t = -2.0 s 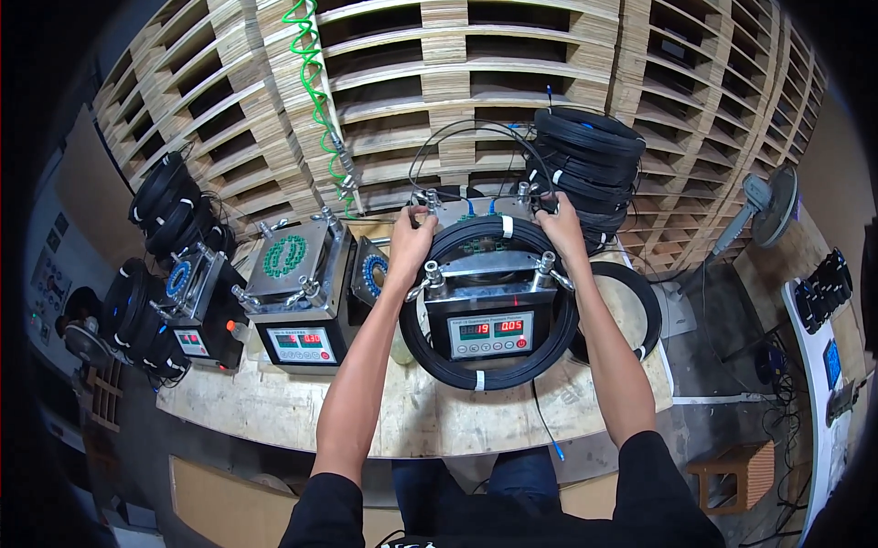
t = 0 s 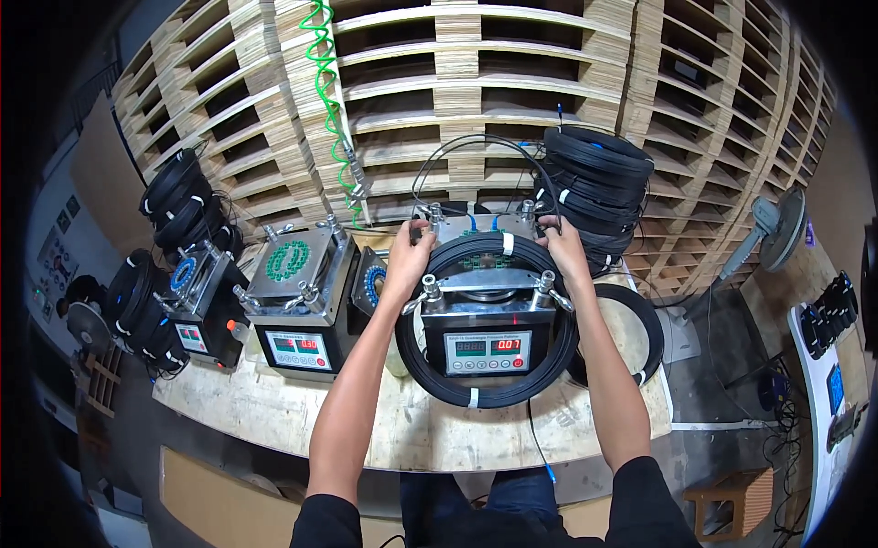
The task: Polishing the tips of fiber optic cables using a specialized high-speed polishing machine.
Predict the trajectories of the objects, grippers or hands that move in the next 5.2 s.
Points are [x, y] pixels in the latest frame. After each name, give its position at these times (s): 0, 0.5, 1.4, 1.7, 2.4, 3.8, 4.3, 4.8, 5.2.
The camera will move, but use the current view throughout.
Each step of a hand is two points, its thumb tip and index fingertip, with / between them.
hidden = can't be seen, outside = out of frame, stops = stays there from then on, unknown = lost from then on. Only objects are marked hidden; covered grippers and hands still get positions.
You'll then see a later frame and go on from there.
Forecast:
left hand: [432, 234]/[424, 224] [432, 232]/[425, 221] [432, 231]/[427, 224] [435, 230]/[425, 216] [444, 224]/[415, 203] [431, 209]/[426, 216] [443, 221]/[429, 217] [443, 225]/[428, 216] [437, 221]/[418, 213]
right hand: [548, 228]/[541, 221] [545, 226]/[542, 218] [541, 226]/[539, 217] [536, 217]/[534, 213] [531, 206]/[530, 215] [543, 197]/[533, 213] [543, 199]/[537, 216] [541, 200]/[536, 220] [535, 202]/[529, 219]

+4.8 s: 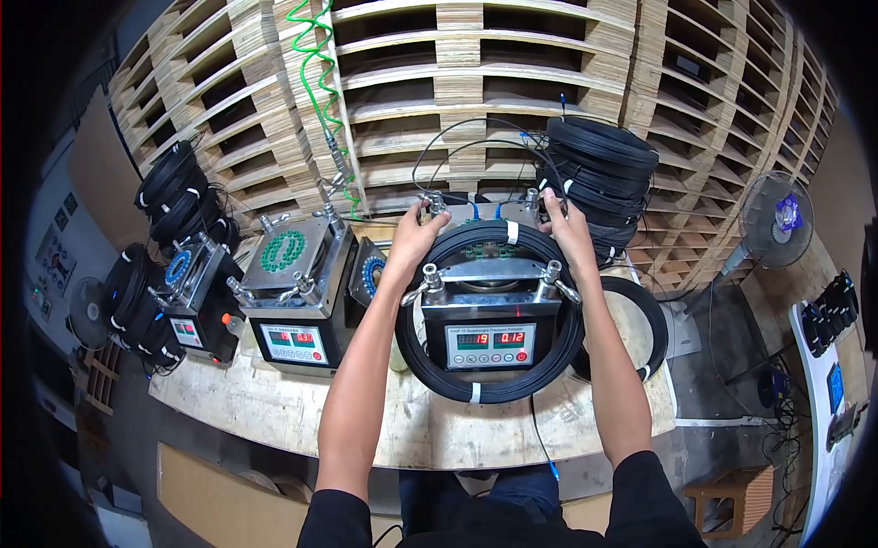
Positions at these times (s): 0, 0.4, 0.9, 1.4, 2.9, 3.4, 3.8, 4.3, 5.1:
right hand: [547, 191]/[541, 212] [541, 192]/[534, 210] [541, 192]/[536, 211] [541, 194]/[533, 207] [564, 186]/[552, 193] [561, 187]/[550, 193] [556, 189]/[540, 203] [555, 190]/[542, 211] [546, 191]/[537, 218]

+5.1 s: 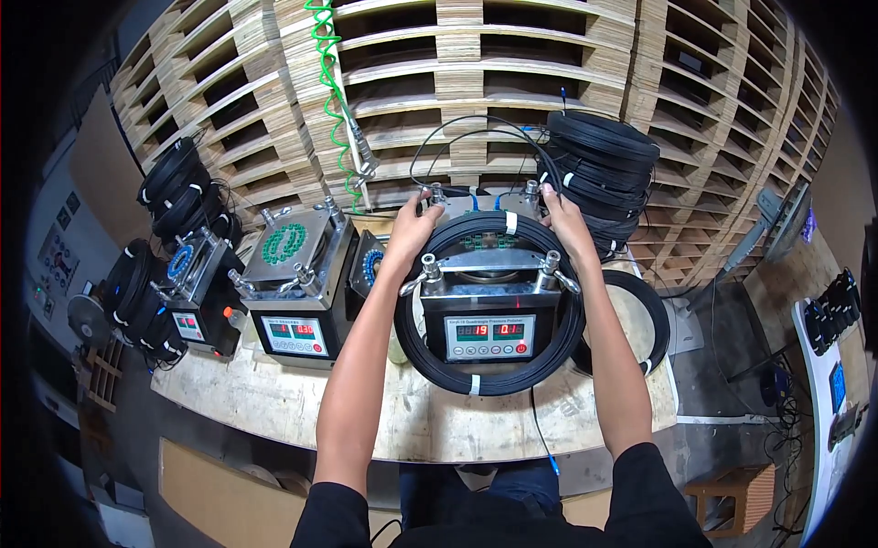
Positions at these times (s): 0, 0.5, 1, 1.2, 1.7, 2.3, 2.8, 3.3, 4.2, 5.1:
right hand: [546, 183]/[539, 210] [546, 185]/[539, 217] [546, 186]/[535, 213] [548, 185]/[536, 210] [549, 185]/[538, 215] [548, 184]/[537, 215] [548, 184]/[537, 217] [548, 185]/[536, 215] [556, 181]/[540, 192] [551, 182]/[541, 195]

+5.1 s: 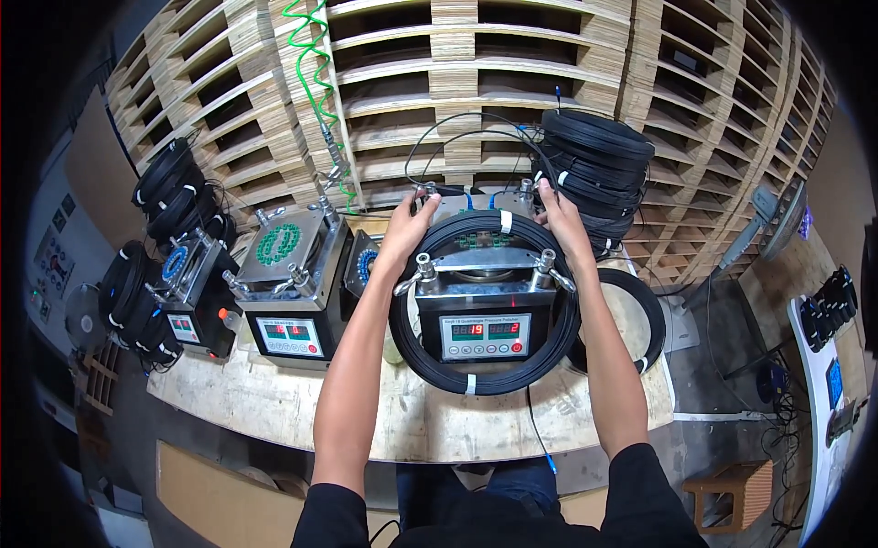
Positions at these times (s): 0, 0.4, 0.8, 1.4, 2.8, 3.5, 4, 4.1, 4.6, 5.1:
left hand: [436, 197]/[425, 195] [436, 197]/[423, 194] [432, 192]/[424, 192] [416, 184]/[424, 192] [421, 186]/[419, 195] [422, 187]/[424, 198] [424, 190]/[419, 197] [424, 191]/[419, 196] [426, 193]/[421, 197] [432, 195]/[426, 198]
right hand: [543, 180]/[533, 193] [540, 181]/[528, 198] [559, 176]/[540, 191] [566, 177]/[540, 188] [559, 178]/[541, 186] [566, 178]/[540, 190] [560, 178]/[535, 192] [563, 177]/[536, 189] [559, 180]/[537, 193] [557, 181]/[541, 194]

